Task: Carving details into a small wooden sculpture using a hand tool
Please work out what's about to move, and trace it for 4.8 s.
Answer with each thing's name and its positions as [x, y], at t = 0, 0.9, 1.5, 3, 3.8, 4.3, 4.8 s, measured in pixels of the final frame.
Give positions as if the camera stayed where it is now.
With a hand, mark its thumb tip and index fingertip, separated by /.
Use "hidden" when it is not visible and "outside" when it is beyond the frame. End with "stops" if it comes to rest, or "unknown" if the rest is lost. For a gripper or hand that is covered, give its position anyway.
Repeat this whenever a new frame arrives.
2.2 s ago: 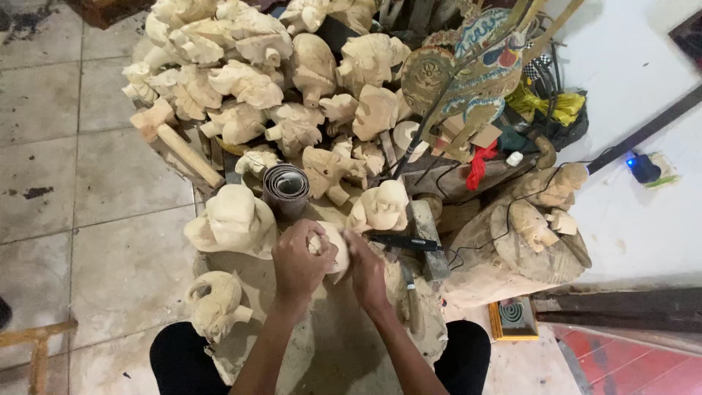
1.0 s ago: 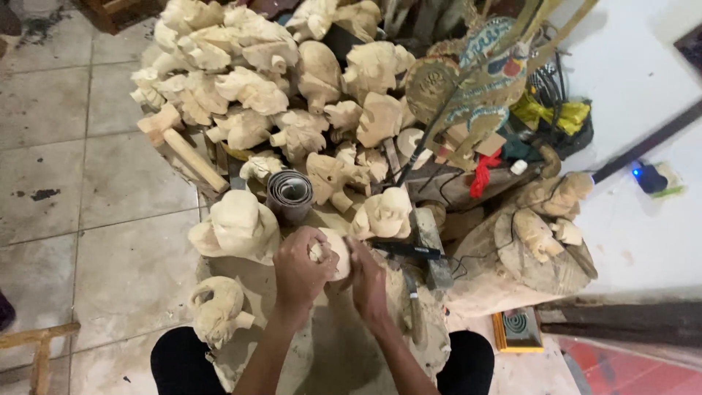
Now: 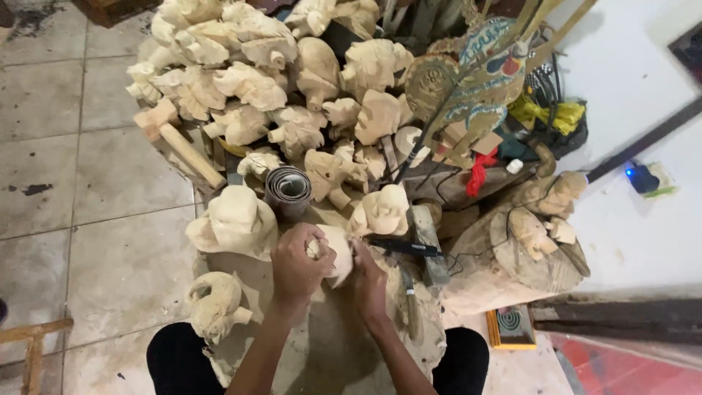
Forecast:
right hand: [357, 257]/[356, 239] [353, 249]/[340, 237] [351, 272]/[348, 250] [350, 247]/[348, 257] [353, 277]/[348, 252] [367, 250]/[359, 231] [361, 254]/[356, 237]

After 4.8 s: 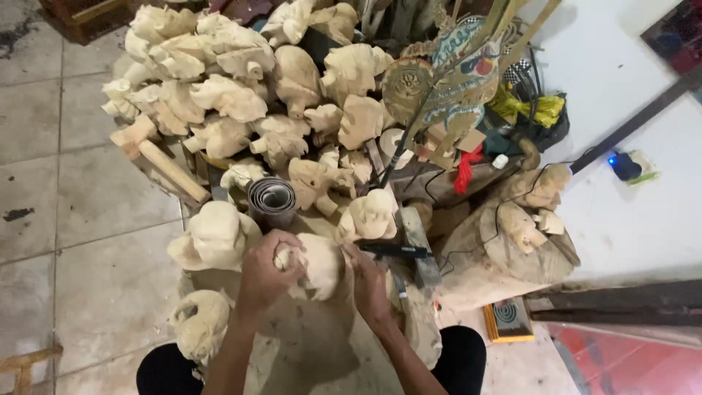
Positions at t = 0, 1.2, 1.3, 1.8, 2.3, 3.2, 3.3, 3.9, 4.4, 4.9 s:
pale wooden bust sculpture: [314, 264] [306, 255] [311, 262] [314, 264] [316, 263] [319, 264] [319, 262] [310, 261] [318, 251] [320, 242]
small blue-gray sandpaper piece: hidden [315, 273] [320, 275] [348, 283] stops
black corded rotary carving tool: [394, 250] [394, 250] [394, 250] [393, 249] [395, 252] [392, 261] [388, 263] [367, 265] [370, 260] [370, 250]
left hand: [297, 258]/[297, 247] [303, 257]/[300, 245] [298, 260]/[298, 245] [295, 256]/[293, 246] [299, 256]/[298, 244] [309, 263]/[291, 232] [317, 263]/[301, 232] [316, 248]/[310, 216] [327, 231]/[318, 201] [329, 225]/[321, 206]
right hand: [349, 259]/[343, 242] [326, 274]/[315, 260] [348, 259]/[334, 249] [394, 259]/[404, 245] [407, 264]/[402, 243] [400, 286]/[396, 252] [397, 295]/[392, 253] [377, 289]/[373, 253] [368, 269]/[368, 247] [367, 256]/[367, 234]

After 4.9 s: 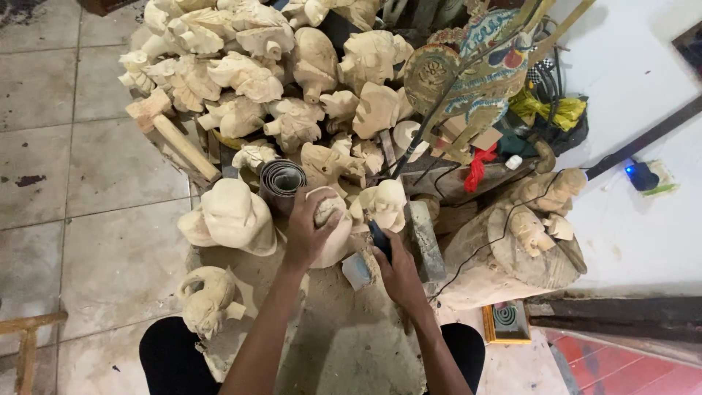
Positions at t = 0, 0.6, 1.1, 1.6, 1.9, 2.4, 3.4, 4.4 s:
black corded rotary carving tool: [380, 240] [372, 248] [367, 248] [361, 249] [356, 248] stops
right hand: [375, 246]/[377, 225] [368, 254]/[367, 226] [363, 256]/[362, 228] [359, 253]/[360, 224] [354, 256]/[357, 227] [353, 255]/[357, 227] [351, 255]/[351, 225] [351, 252]/[352, 235]

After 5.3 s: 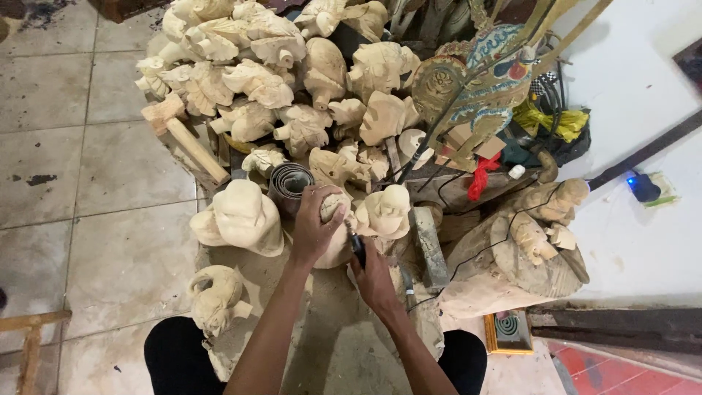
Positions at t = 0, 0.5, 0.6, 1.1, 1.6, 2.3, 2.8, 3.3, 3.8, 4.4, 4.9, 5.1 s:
black corded rotary carving tool: [358, 249] [356, 250] [357, 249] [354, 252] [356, 251] [350, 253] [346, 258] [371, 246] [368, 248] [364, 255] [400, 248] [395, 247]
left hand: [344, 206]/[339, 190] [342, 202]/[337, 187] [341, 200]/[337, 185] [342, 201]/[336, 186] [341, 201]/[335, 186] [342, 200]/[337, 186] [339, 197]/[335, 182] [333, 204]/[340, 188] [348, 229]/[344, 205] [347, 233]/[348, 211] [333, 227]/[342, 202] [330, 257]/[345, 208]
right hand: [352, 256]/[356, 237] [351, 255]/[354, 238] [353, 256]/[356, 238] [350, 260]/[352, 241] [350, 258]/[354, 242] [347, 264]/[348, 246] [345, 268]/[344, 250] [363, 248]/[368, 233] [363, 256]/[371, 236] [351, 255]/[362, 261] [397, 255]/[402, 235] [393, 256]/[396, 237]

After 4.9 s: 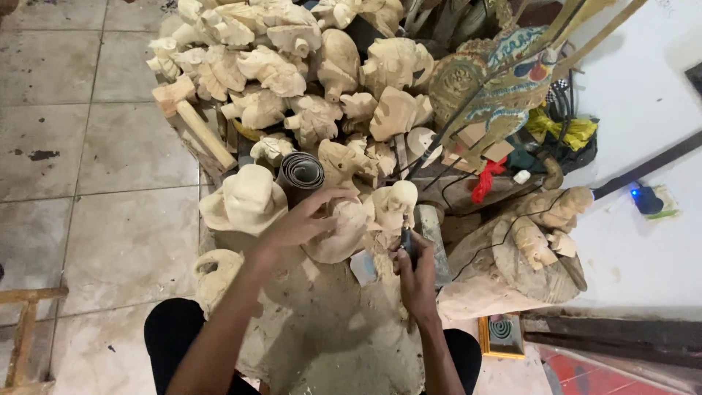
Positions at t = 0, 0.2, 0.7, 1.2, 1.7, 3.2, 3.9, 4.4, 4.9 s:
pale wooden bust sculpture: [342, 230] [345, 232] [342, 231] [348, 226] [348, 231] [347, 227] [352, 241] [356, 239] [360, 241]
black corded rotary carving tool: [408, 245] [403, 243] [396, 242] [394, 243] [386, 252] [386, 237] [391, 229] stops
left hand: [346, 219]/[355, 194] [342, 248]/[358, 201] [351, 246]/[353, 203] [370, 221]/[349, 185] [367, 228]/[367, 201] [352, 189]/[356, 181] [370, 194]/[367, 198] [364, 221]/[361, 187] [372, 230]/[367, 198]
right hand: [404, 251]/[410, 232] [400, 252]/[404, 233] [396, 249]/[398, 230] [393, 250]/[395, 231] [382, 257]/[385, 239] [382, 238]/[388, 221] [387, 232]/[392, 212] stops

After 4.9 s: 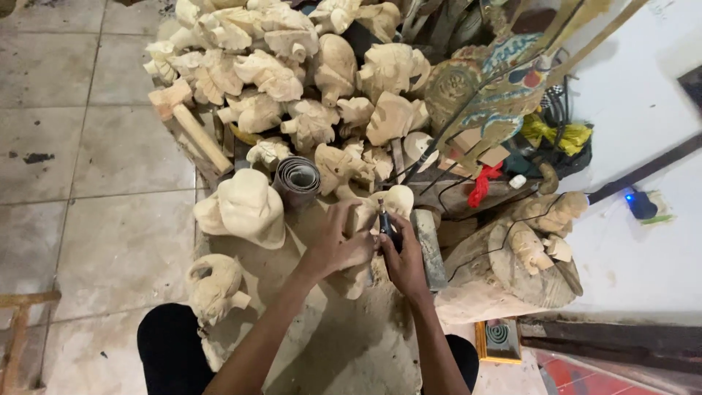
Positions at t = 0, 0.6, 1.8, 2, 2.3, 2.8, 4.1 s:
left hand: [367, 235]/[362, 203] [353, 221]/[354, 197] [352, 217]/[355, 189] [352, 217]/[354, 189] [353, 216]/[355, 190] [350, 212]/[355, 184] [355, 215]/[358, 189]
right hand: [386, 234]/[391, 213] [381, 235]/[385, 216] [379, 240]/[381, 222] [378, 242]/[380, 225] [378, 243]/[381, 224] [377, 245]/[378, 225] [384, 243]/[387, 221]

